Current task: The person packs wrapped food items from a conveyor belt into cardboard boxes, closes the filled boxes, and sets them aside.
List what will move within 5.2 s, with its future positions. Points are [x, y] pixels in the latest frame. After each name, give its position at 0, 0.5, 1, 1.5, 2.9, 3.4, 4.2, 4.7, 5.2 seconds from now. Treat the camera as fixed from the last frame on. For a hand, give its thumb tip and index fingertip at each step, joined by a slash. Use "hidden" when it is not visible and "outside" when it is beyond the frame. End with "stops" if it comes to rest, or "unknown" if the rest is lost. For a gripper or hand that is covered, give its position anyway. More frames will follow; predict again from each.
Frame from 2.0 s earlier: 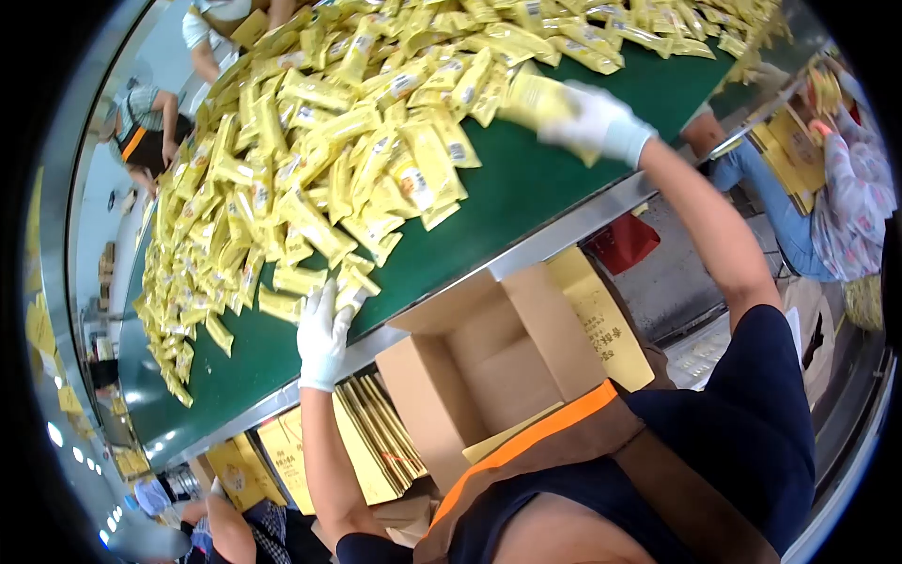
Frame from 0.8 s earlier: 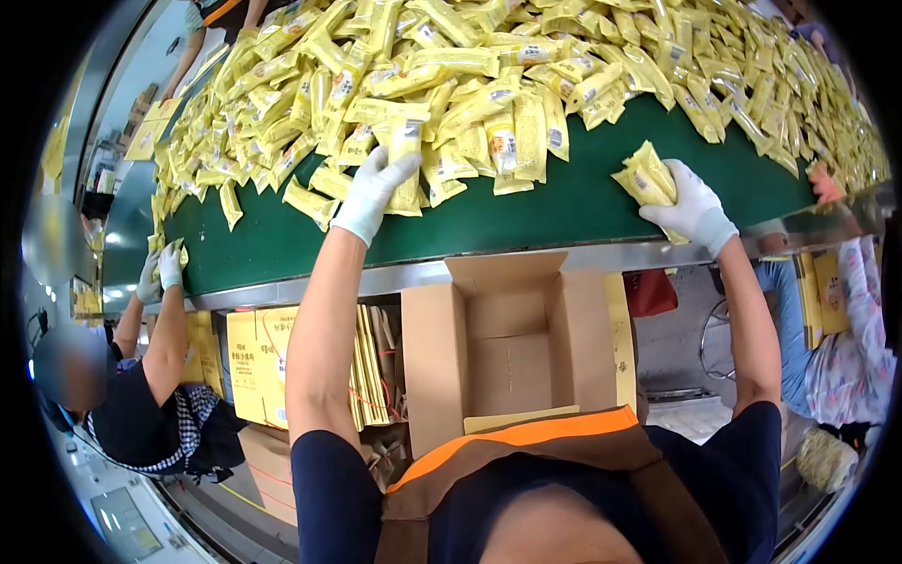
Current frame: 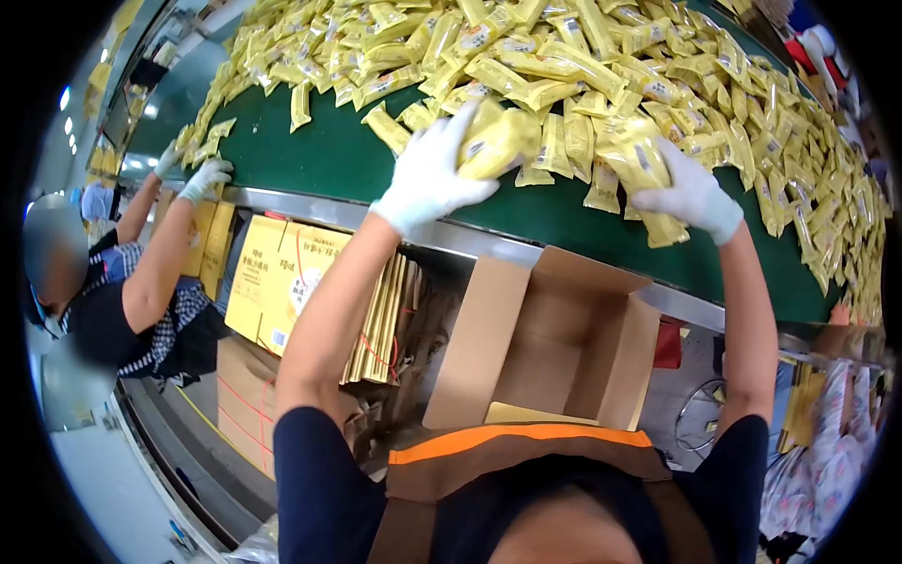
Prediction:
bunch of yellow snack packets: [641, 169] [695, 243] [700, 247] [698, 244] [577, 398] stops
bunch of yellow snack packets: [496, 141] [422, 147] [486, 199] [510, 193] [606, 322] [632, 340] stops
bunch of yellow snack packets: hidden hidden hidden hidden hidden hidden [703, 242] [720, 239] [689, 262]
bunch of yellow snack packets: hidden hidden hidden hidden hidden hidden [636, 180] [621, 225] [610, 162]
left hand: [490, 185]/[468, 103] [445, 158]/[412, 123] [472, 237]/[475, 165] [493, 229]/[500, 143] [606, 360]/[624, 342] [560, 185]/[577, 158] [628, 185]/[632, 160] [601, 230]/[630, 201] [592, 179]/[608, 143]
right hand: [633, 203]/[642, 149] [688, 267]/[707, 224] [701, 281]/[724, 235] [704, 281]/[718, 225] [611, 412]/[596, 407] [587, 143]/[584, 99] [711, 256]/[722, 243] [730, 252]/[733, 239] [681, 284]/[703, 253]

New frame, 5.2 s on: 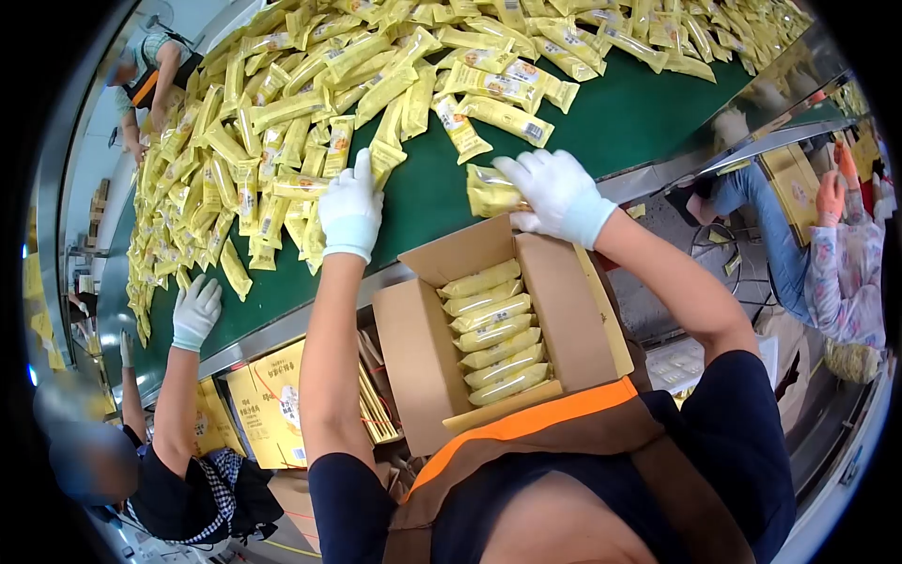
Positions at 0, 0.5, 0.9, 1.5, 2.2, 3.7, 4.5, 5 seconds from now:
bunch of yellow snack packets: [496, 190] [484, 129] [545, 148] [461, 120] [553, 161] [491, 351] [529, 389] [534, 353]
bunch of yellow snack packets: [378, 166] [380, 194] [391, 200] [339, 145] [355, 197] [322, 265] [508, 308] [512, 287]
left hand: [376, 192]/[364, 155] [374, 210]/[367, 186] [393, 227]/[372, 193] [351, 151]/[321, 141] [368, 233]/[319, 182] [256, 284]/[317, 220] [522, 327]/[544, 288] [443, 128]/[420, 99]
right hand: [504, 216]/[504, 170] [476, 153]/[492, 115] [544, 181]/[549, 131] [475, 149]/[468, 88] [574, 197]/[550, 125] [533, 368]/[475, 327] [566, 405]/[550, 396] [452, 82]/[438, 46]

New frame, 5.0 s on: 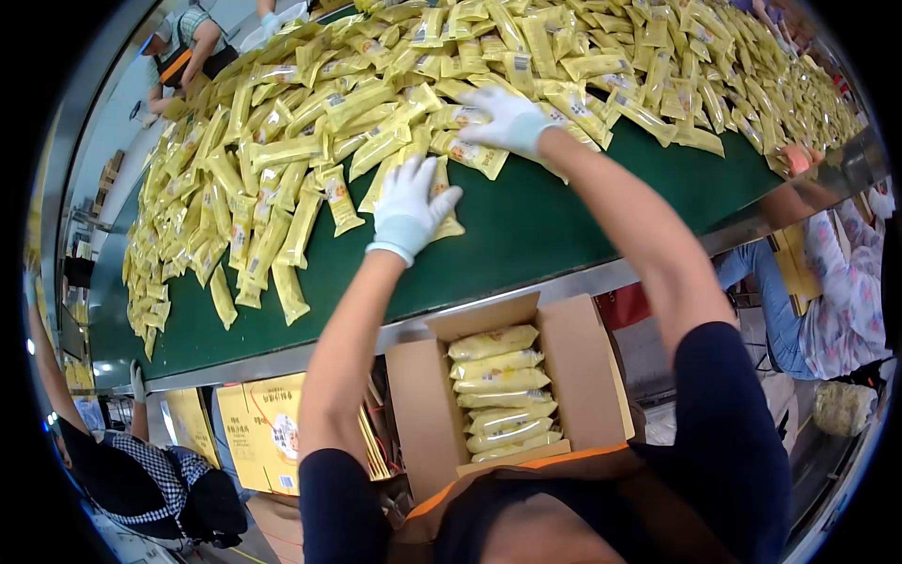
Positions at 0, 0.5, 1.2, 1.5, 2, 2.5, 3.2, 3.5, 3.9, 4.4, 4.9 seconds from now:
yellow cardboard box: [502, 392] [502, 392] [502, 392] [502, 392] [502, 392] [502, 392] [507, 378] [496, 372] hidden hidden hidden
bunch of yellow snack packets: hidden [534, 216] [504, 216] [543, 233] [561, 211] [484, 432] [515, 426] [496, 473] hidden hidden hidden
bunch of yellow snack packets: [440, 200] [395, 264] [432, 235] [446, 254] [358, 257] [391, 313] [512, 390] [533, 399] hidden hidden hidden
left hand: [451, 192]/[430, 157] [390, 295]/[381, 244] [433, 258]/[415, 212] [433, 279]/[431, 235] [329, 252]/[359, 230] [344, 310]/[401, 280] [520, 379]/[518, 327] [361, 320]/[382, 287] [512, 359]/[511, 332] [486, 358]/[483, 334] [455, 386]/[444, 367]
right hand: [465, 144]/[455, 101] [578, 182]/[567, 150] [513, 233]/[518, 210] [552, 256]/[536, 212] [585, 184]/[541, 193] [497, 457]/[471, 424] [569, 381]/[560, 373] [618, 444]/[611, 437] unknown

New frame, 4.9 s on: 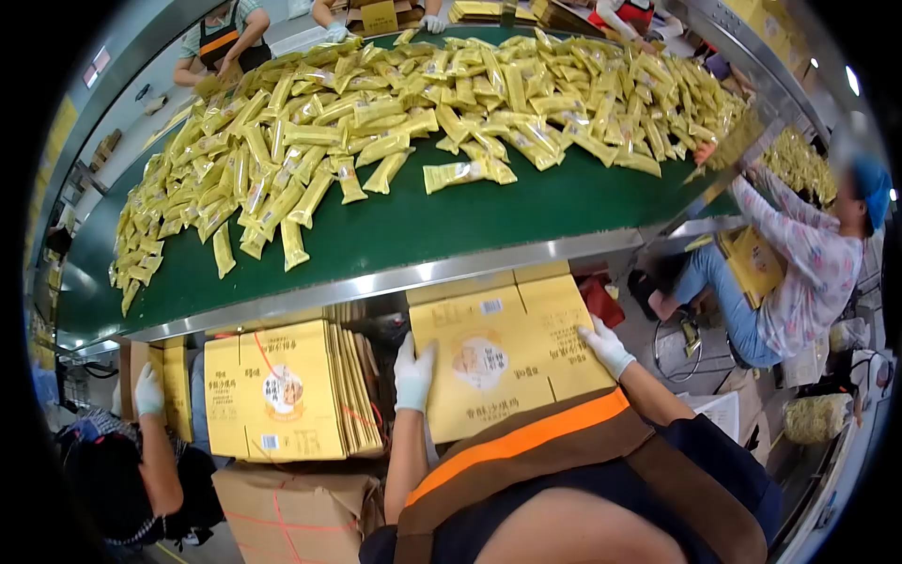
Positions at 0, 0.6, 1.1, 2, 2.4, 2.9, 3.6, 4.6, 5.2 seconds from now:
yellow cardboard box: [505, 352] [528, 331] [537, 307] [561, 340] [584, 315] [552, 326] [542, 322] [575, 271] [575, 271]
bunch of yellow snack packets: [459, 173] [459, 173] [459, 173] [459, 173] [459, 173] [459, 173] [459, 173] [476, 173] [473, 190]
left hand: [430, 346]/[419, 334] [445, 355]/[418, 306] [464, 316]/[422, 265] [565, 310]/[540, 264] [482, 327]/[475, 301] [533, 317]/[528, 277] [510, 342]/[482, 303] [471, 187]/[467, 159] [466, 200]/[465, 174]
right hand: [579, 327]/[582, 318] [650, 296]/[685, 245] [622, 250]/[626, 245] [643, 281]/[627, 276] [671, 295]/[642, 243] [565, 348]/[564, 330] [576, 344]/[574, 298] [496, 160]/[482, 152] [499, 155]/[484, 153]

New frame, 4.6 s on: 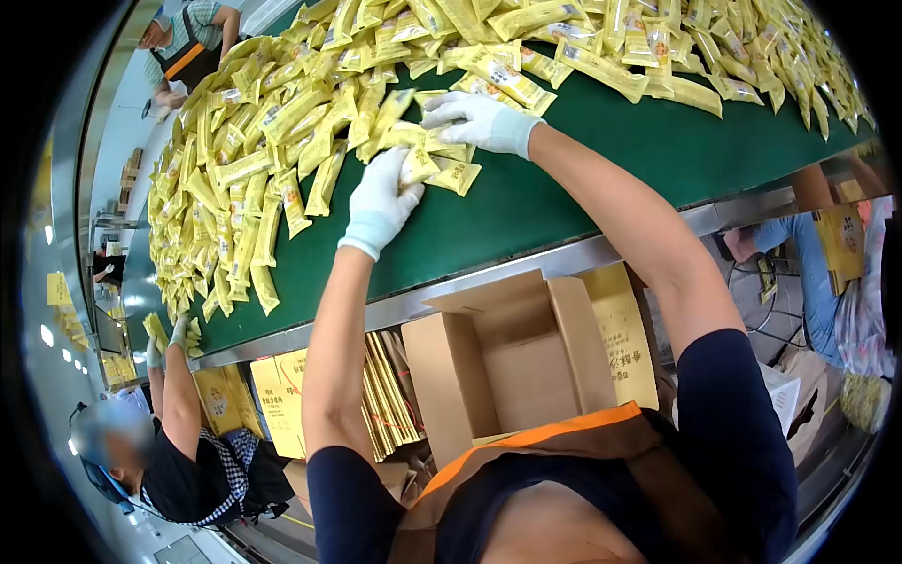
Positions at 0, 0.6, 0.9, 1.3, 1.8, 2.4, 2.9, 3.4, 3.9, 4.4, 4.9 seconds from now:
bunch of yellow snack packets: [420, 164] [416, 195] [420, 195] [438, 186] [439, 188] [397, 231] [406, 232] [414, 247] [431, 172] [428, 249] [438, 237]
bunch of yellow snack packets: hidden hidden hidden [573, 155] [578, 155] [566, 172] [585, 109] [612, 141] [624, 129] [492, 171] [596, 142]
left hand: [416, 186]/[404, 147] [413, 209]/[398, 179] [413, 211]/[401, 178] [435, 210]/[420, 167] [436, 214]/[419, 172] [401, 256]/[379, 214] [411, 262]/[390, 218] [418, 285]/[397, 226] [438, 206]/[414, 149] [440, 290]/[410, 223] [459, 268]/[410, 219]
right hand: [441, 138]/[423, 128] [450, 126]/[428, 128] [433, 121]/[406, 106] [543, 132]/[550, 100] [451, 89]/[441, 47] [585, 190]/[589, 164] [583, 109]/[586, 100] [620, 165]/[620, 119] [615, 139]/[612, 127] [507, 199]/[491, 152] [600, 173]/[589, 118]

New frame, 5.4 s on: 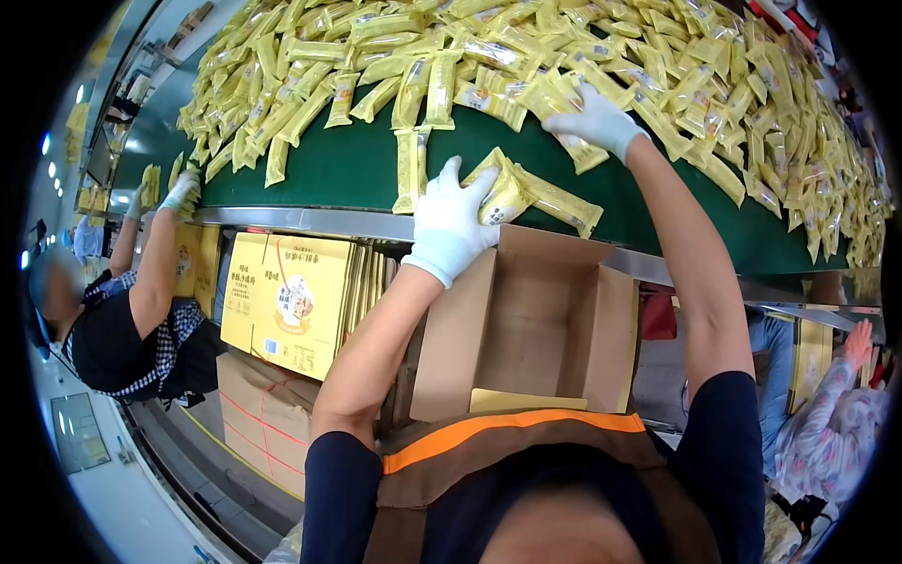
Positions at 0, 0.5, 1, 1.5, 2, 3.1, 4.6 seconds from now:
bunch of yellow snack packets: [498, 190] [431, 167] [503, 180] [506, 179] [445, 171] [563, 302] [570, 318]
bunch of yellow snack packets: [564, 110] [633, 167] [656, 187] [658, 190] [540, 364] [578, 409] [578, 409]
left hand: [502, 218]/[490, 168] [460, 168]/[407, 127] [502, 222]/[498, 150] [507, 216]/[497, 125] [368, 142]/[449, 108] [550, 344]/[568, 266] [552, 308]/[541, 245]
right hand: [550, 124]/[582, 83] [633, 197]/[648, 138] [655, 214]/[673, 152] [661, 221]/[674, 152] [563, 396]/[530, 319] [596, 285]/[592, 242] [594, 332]/[610, 278]

